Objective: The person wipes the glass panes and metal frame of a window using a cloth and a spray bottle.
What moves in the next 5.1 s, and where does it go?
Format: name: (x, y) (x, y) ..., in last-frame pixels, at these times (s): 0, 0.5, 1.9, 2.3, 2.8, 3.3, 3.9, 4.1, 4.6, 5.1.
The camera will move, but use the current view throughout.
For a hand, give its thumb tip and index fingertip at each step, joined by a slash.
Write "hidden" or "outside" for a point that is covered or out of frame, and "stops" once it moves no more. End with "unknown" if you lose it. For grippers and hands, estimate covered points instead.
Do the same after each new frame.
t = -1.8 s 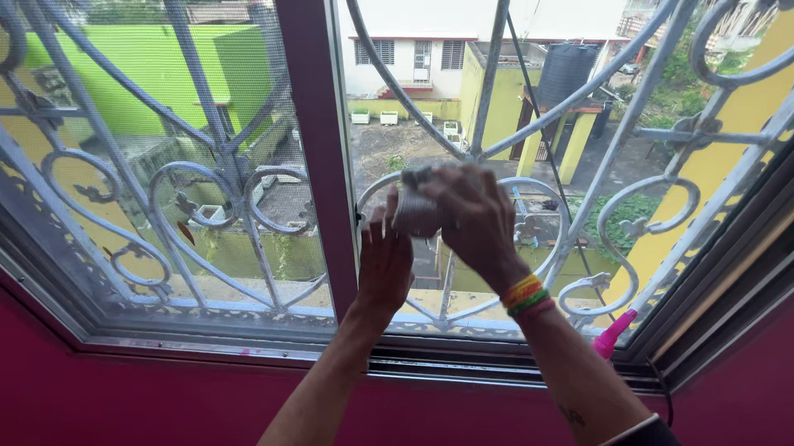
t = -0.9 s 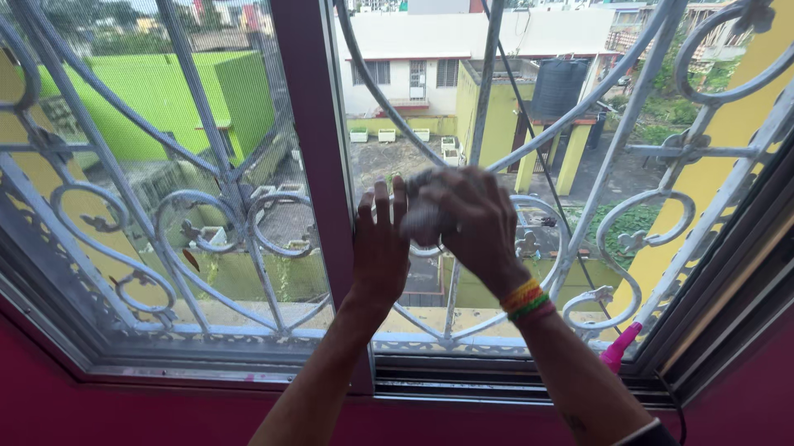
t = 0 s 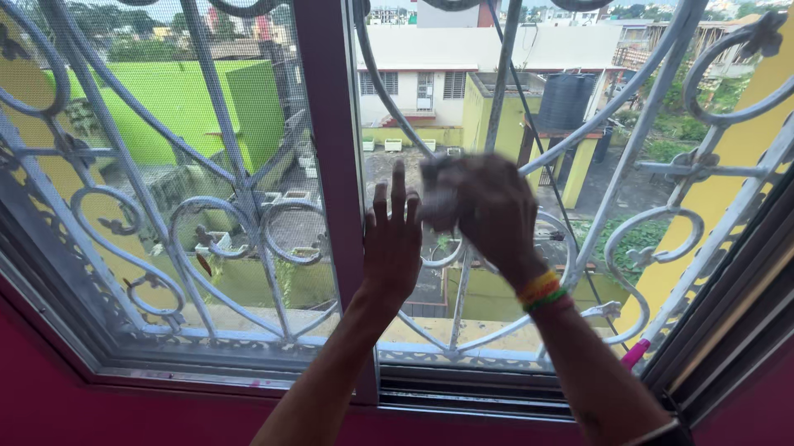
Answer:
grey cloth: (440, 195) (450, 173) (452, 118) (458, 83) (461, 56) (414, 14) (374, 25) (385, 47) (374, 44) (371, 43)
left hand: (413, 225)/(409, 192) (404, 188)/(415, 131) (418, 129)/(414, 62) (422, 128)/(420, 17) (384, 72)/(391, 7) (397, 93)/(398, 59) (402, 131)/(402, 75) (409, 127)/(405, 91) (412, 135)/(412, 93) (409, 141)/(403, 95)
right hand: (444, 199)/(448, 181) (451, 180)/(453, 156) (456, 122)/(456, 110) (478, 88)/(466, 68) (474, 71)/(469, 34) (412, 23)/outside (400, 33)/outside (404, 40)/(379, 15) (378, 45)/(363, 29) (398, 46)/(372, 16)

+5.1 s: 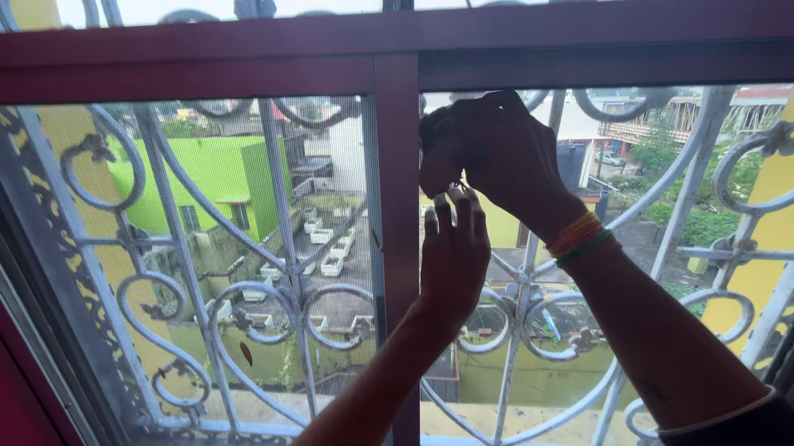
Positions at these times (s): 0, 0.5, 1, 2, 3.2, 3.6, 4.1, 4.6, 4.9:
grey cloth: (442, 151) (437, 150) (438, 180) (444, 213) (435, 235) (436, 253) (432, 281) (430, 273) (437, 252)
left hand: (465, 230)/(463, 191) (464, 243)/(463, 202) (462, 259)/(462, 227) (420, 240)/(430, 229) (420, 224)/(418, 203) (413, 225)/(420, 183) stops
right hand: (465, 153)/(445, 131) (461, 151)/(442, 140) (448, 181)/(438, 172) (457, 217)/(437, 203) (442, 240)/(436, 222) (438, 253)/(433, 236) (425, 276)/(432, 262) (425, 269)/(429, 259) (436, 250)/(428, 236)

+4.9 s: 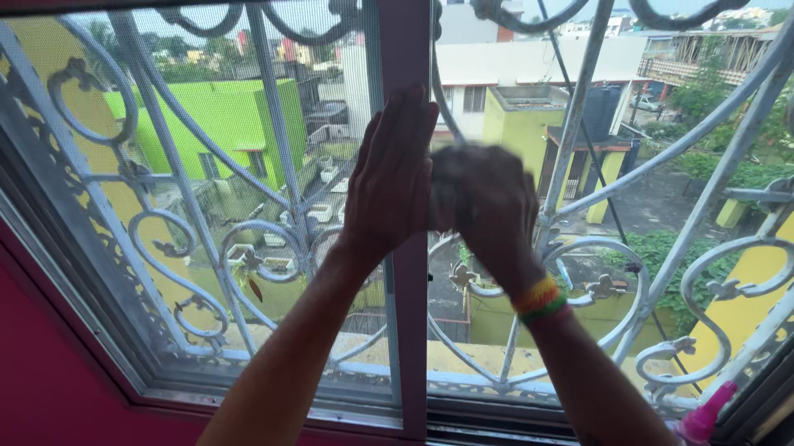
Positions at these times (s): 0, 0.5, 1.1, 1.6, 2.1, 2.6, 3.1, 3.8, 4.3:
grey cloth: (449, 186) (450, 190) (444, 224) (443, 227) (446, 230) (445, 230) (448, 218) (447, 271) (445, 275)
left hand: (421, 156)/(428, 107) (419, 169)/(423, 123) (413, 174)/(424, 133) (407, 183)/(418, 139) (413, 193)/(421, 151) (411, 199)/(419, 159) (415, 197)/(422, 160) (412, 203)/(421, 162) (419, 208)/(419, 166)
right hand: (449, 184)/(440, 167) (445, 190)/(440, 171) (446, 229)/(445, 211) (442, 228)/(441, 215) (449, 233)/(440, 210) (460, 233)/(456, 220) (467, 222)/(460, 200) (458, 279)/(453, 252) (453, 277)/(452, 254)

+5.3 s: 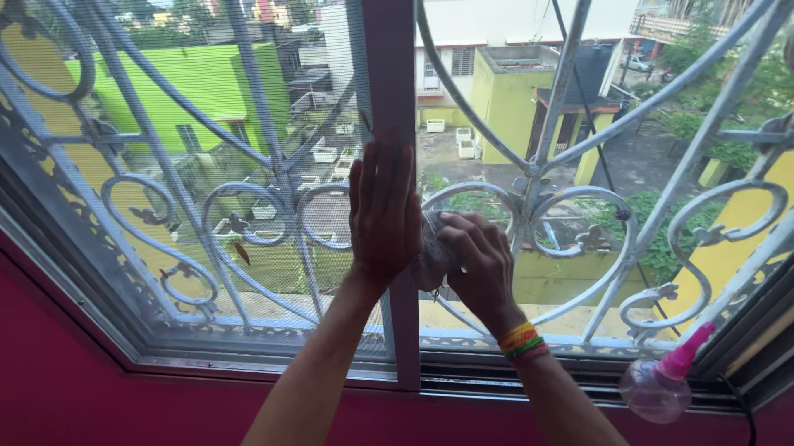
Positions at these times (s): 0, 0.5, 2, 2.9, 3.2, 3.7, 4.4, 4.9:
grey cloth: (433, 250) (434, 254) (435, 254) (434, 263) (435, 300) (434, 307) (432, 317) (432, 308)
left hand: (410, 193)/(404, 148) (409, 224)/(407, 186) (410, 235)/(404, 197) (415, 256)/(404, 220) (417, 272)/(408, 235) (420, 283)/(408, 246) (424, 285)/(406, 253) (421, 300)/(407, 257)
right hand: (446, 249)/(442, 230) (448, 259)/(446, 242) (433, 260)/(432, 248) (434, 269)/(433, 254) (434, 310)/(428, 295) (434, 312)/(425, 294) (436, 327)/(424, 302) (434, 312)/(428, 297)

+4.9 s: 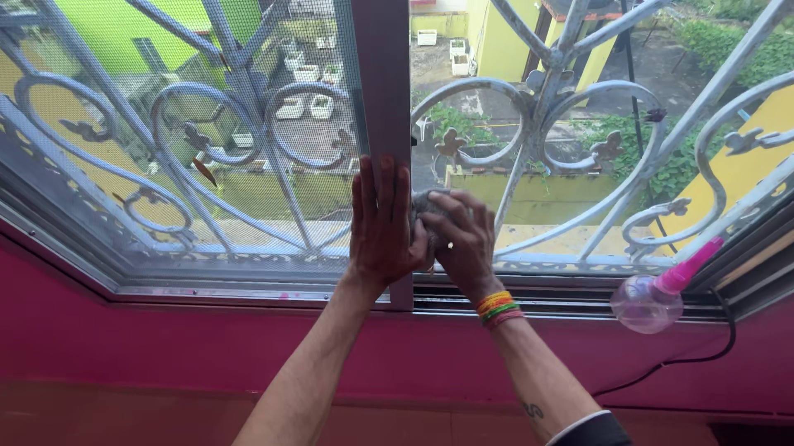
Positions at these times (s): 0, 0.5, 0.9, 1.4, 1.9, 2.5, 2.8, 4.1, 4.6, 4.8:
grey cloth: (427, 227) (430, 199) (427, 252) (424, 256) (425, 265) (425, 273) (425, 276) (425, 285) (427, 291) (428, 280)
left hand: (415, 218)/(399, 167) (408, 253)/(402, 200) (402, 255)/(402, 200) (408, 274)/(403, 228) (405, 286)/(404, 236) (401, 280)/(405, 239) (401, 280)/(406, 239) (407, 285)/(409, 242) (411, 288)/(408, 245) (407, 280)/(410, 243)
right hand: (429, 231)/(423, 215) (431, 211)/(428, 189) (433, 264)/(422, 243) (438, 271)/(424, 248) (433, 275)/(421, 254) (436, 285)/(422, 264) (437, 287)/(423, 266) (437, 293)/(422, 274) (431, 301)/(423, 280) (439, 287)/(422, 268)

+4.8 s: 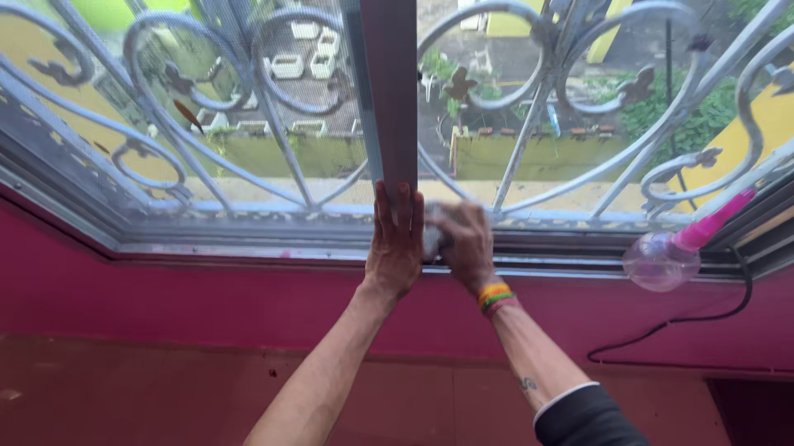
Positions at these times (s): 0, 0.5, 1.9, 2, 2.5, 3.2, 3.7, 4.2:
grey cloth: (434, 232) (433, 229) (437, 194) (433, 212) (433, 231) (434, 198) (435, 200) (432, 238)
left hand: (412, 232)/(415, 192) (418, 238)/(414, 192) (424, 234)/(416, 195) (433, 236)/(416, 194) (423, 234)/(418, 194) (429, 242)/(415, 196) (429, 240)/(418, 195) (413, 233)/(417, 198)
right hand: (446, 238)/(428, 219) (438, 238)/(424, 218) (443, 209)/(433, 186) (430, 224)/(426, 201) (438, 235)/(427, 218) (440, 205)/(430, 183) (434, 214)/(431, 189) (442, 246)/(428, 226)

